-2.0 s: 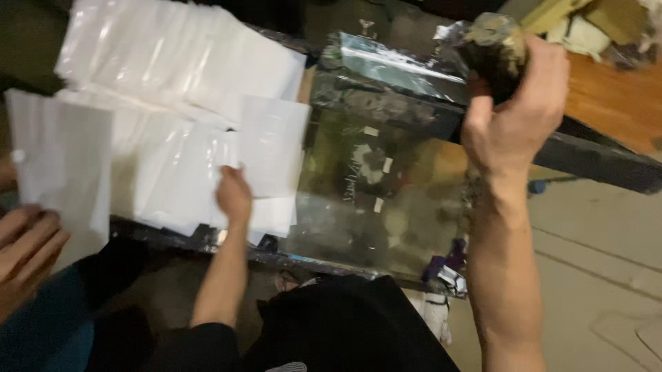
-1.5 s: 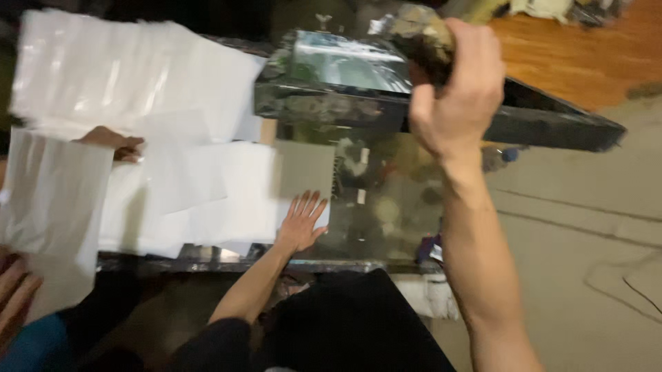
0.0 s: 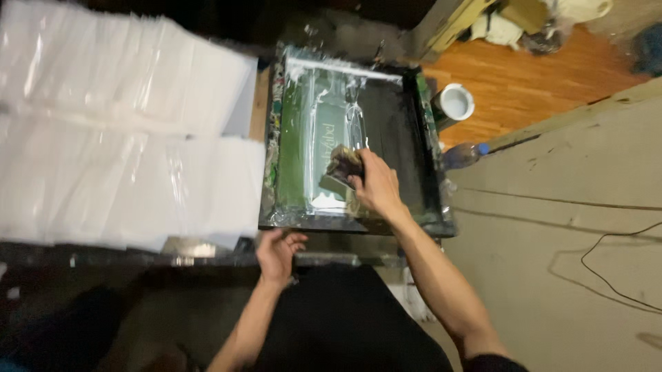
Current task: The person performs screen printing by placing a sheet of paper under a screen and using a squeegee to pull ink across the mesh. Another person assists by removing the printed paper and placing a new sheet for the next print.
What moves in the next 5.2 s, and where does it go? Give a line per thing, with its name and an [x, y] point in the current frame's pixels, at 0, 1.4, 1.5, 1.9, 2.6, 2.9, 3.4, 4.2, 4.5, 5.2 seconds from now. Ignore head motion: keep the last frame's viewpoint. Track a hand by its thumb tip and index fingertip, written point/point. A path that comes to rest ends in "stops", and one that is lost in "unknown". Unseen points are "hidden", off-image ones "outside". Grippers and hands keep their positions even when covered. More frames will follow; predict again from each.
ink-stained screen printing frame: [354, 143] [343, 149] [343, 149] [378, 105] [395, 82] [394, 78] [406, 83] [405, 88] [361, 143] [347, 149]
small wooden squeegee: [346, 167] [328, 158] [323, 203] [408, 110] [438, 31] [444, 37] [435, 31] [433, 36] [343, 206] [344, 137]
translucent white plastic sheet: hidden hidden hidden [326, 183] [173, 159] [124, 159] stops
translucent white plastic sheet: [222, 189] [222, 189] [222, 189] [222, 189] [222, 189] [230, 185] [320, 170] [328, 164] hidden hidden
left hand: [280, 233]/[286, 223] [259, 225]/[274, 241] [256, 228]/[275, 233] [303, 177]/[293, 156] [149, 177]/[133, 185] [257, 208]/[241, 183] [345, 200]/[342, 174] [346, 187]/[344, 164] [253, 222]/[257, 224] [258, 227]/[257, 233]
right hand: [353, 179]/[356, 158] [335, 165]/[332, 150] [333, 216]/[326, 196] [414, 127]/[425, 101] [431, 56]/[452, 29] [436, 59]/[453, 33] [437, 49]/[456, 24] [427, 61]/[452, 30] [351, 209]/[354, 197] [354, 144]/[347, 130]

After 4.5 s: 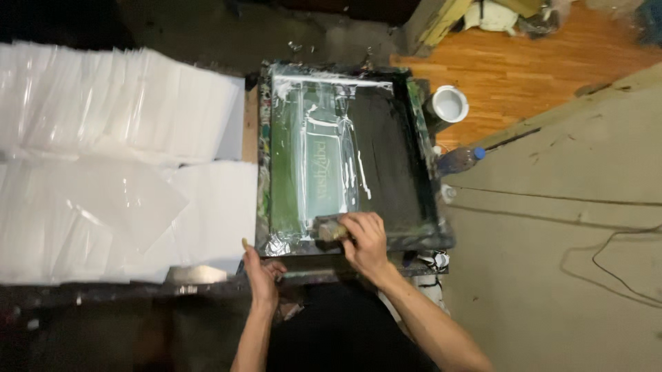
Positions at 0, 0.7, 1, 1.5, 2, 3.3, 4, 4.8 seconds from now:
small wooden squeegee: [334, 228] [334, 152] [330, 155] [347, 168] [339, 101] [310, 126] [319, 207] [327, 219]
left hand: [248, 249]/[254, 248] [254, 251]/[256, 256] [258, 249]/[263, 255] [254, 252]/[260, 256] [254, 254]/[259, 259] [256, 249]/[265, 260] [260, 248]/[270, 255] [243, 248]/[252, 239]
right hand: [342, 231]/[344, 219] [346, 159]/[337, 146] [337, 162]/[334, 149] [358, 173]/[348, 162] [339, 121]/[343, 101] [324, 134]/[320, 115] [330, 215]/[325, 202] [348, 233]/[334, 208]

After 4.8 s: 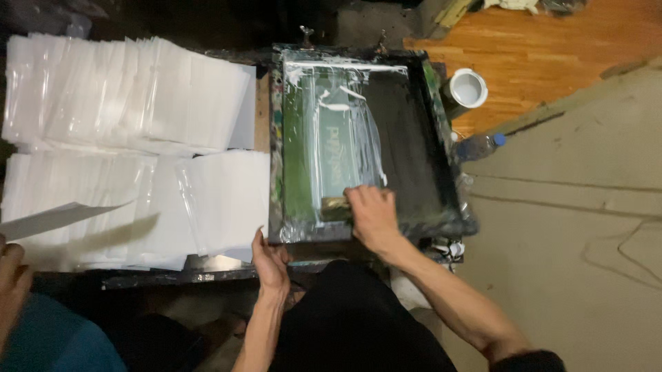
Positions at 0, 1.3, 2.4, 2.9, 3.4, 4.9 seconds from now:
ink-stained screen printing frame: [362, 147] [411, 78] [397, 90] [346, 144] [346, 144] [425, 66]
small wooden squeegee: [341, 206] [410, 20] [392, 83] [329, 196] [321, 174] [415, 6]
translucent white plastic sheet: [230, 202] [272, 190] [328, 181] hidden hidden [294, 164]
left hand: [258, 235]/[266, 226] [306, 218]/[300, 194] [333, 194]/[325, 172] [288, 253]/[289, 256] [270, 234]/[289, 240] [261, 174]/[257, 178]
right hand: [363, 220]/[349, 195] [417, 59]/outside [399, 101]/[418, 67] [344, 203]/[334, 191] [334, 176]/[327, 166] [428, 50]/[446, 26]

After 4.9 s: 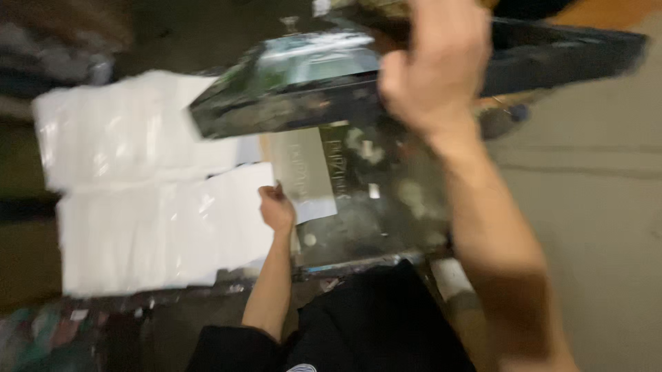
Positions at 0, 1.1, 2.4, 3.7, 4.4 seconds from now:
ink-stained screen printing frame: [398, 74] [373, 77] [349, 150] [347, 148] [358, 150]
small wooden squeegee: [372, 10] [357, 8] [341, 186] [337, 197] [342, 220]
translucent white plastic sheet: [304, 176] [163, 228] [163, 228] hidden hidden
translucent white plastic sheet: [240, 215] [329, 175] hidden hidden hidden
left hand: [276, 188]/[273, 192] [358, 201]/[344, 180] [288, 253]/[297, 246] [292, 241]/[301, 244] [286, 250]/[293, 243]
right hand: [399, 56]/[413, 27] [381, 50]/outside [355, 192]/[341, 178] [350, 202]/[342, 191] [360, 241]/[347, 216]

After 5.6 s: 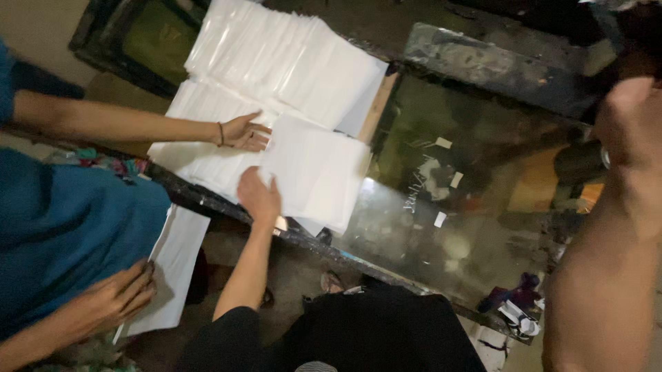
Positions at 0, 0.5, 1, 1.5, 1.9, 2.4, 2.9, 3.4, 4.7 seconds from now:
ink-stained screen printing frame: [538, 83] [579, 104] [555, 98] [469, 168] [448, 168] [448, 168] [448, 168] [504, 141] [587, 95]
small wooden squeegee: [626, 21] [627, 56] [623, 46] [449, 202] [412, 207] [414, 195] [436, 138] [499, 184] outside
translucent white plastic sheet: [305, 167] [271, 165] hidden hidden hidden hidden hidden hidden hidden
translucent white plastic sheet: [346, 191] [420, 176] [427, 174] hidden hidden hidden hidden [265, 141] [265, 141]
translucent white plastic sheet: hidden [319, 175] [319, 175] [319, 175] [319, 175] [319, 175] [319, 175] [319, 175] [369, 183]
left hand: [273, 178]/[256, 168] [416, 235]/[417, 209] [426, 231]/[425, 208] [371, 242]/[361, 218] [363, 241]/[363, 245] [336, 223]/[355, 239] [334, 228]/[360, 230] [349, 195]/[372, 205] [385, 224]/[388, 198]
right hand: [644, 95]/[633, 100] [620, 83]/[659, 66] [617, 51]/[652, 57] [453, 219]/[462, 197] [421, 219]/[415, 205] [424, 202]/[422, 193] [450, 142]/[448, 136] [504, 210]/[526, 181] [652, 59]/outside

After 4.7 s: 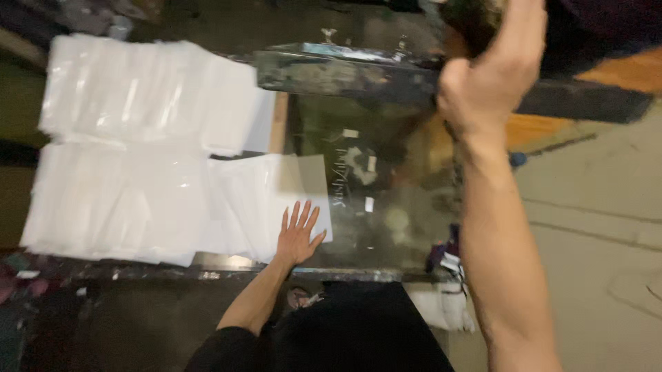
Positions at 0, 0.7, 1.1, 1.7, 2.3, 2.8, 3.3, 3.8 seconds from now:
ink-stained screen printing frame: [434, 81] [423, 85] [393, 130] [366, 167] [366, 167] [370, 156] [406, 106] [430, 84]
small wooden squeegee: [476, 21] [454, 37] [410, 142] [344, 153] [342, 159] [360, 218] [417, 60] [438, 31]
translucent white plastic sheet: [295, 200] [338, 177] [339, 207] hidden hidden hidden [338, 185] [206, 203]
translucent white plastic sheet: hidden [255, 211] [255, 211] [255, 211] [255, 211] [255, 211] [255, 211] [273, 208]
left hand: [324, 233]/[318, 207] [363, 209]/[355, 186] [323, 216]/[307, 194] [296, 257]/[299, 260] [285, 246]/[301, 251] [289, 253]/[296, 272] [312, 179]/[304, 183] [281, 220]/[255, 206]
right hand: [463, 47]/outside [444, 46]/[476, 28] [416, 151]/[427, 139] [354, 163]/[348, 150] [351, 168]/[345, 151] [373, 233]/[369, 213] [429, 105]/[440, 52] [445, 51]/[465, 29]

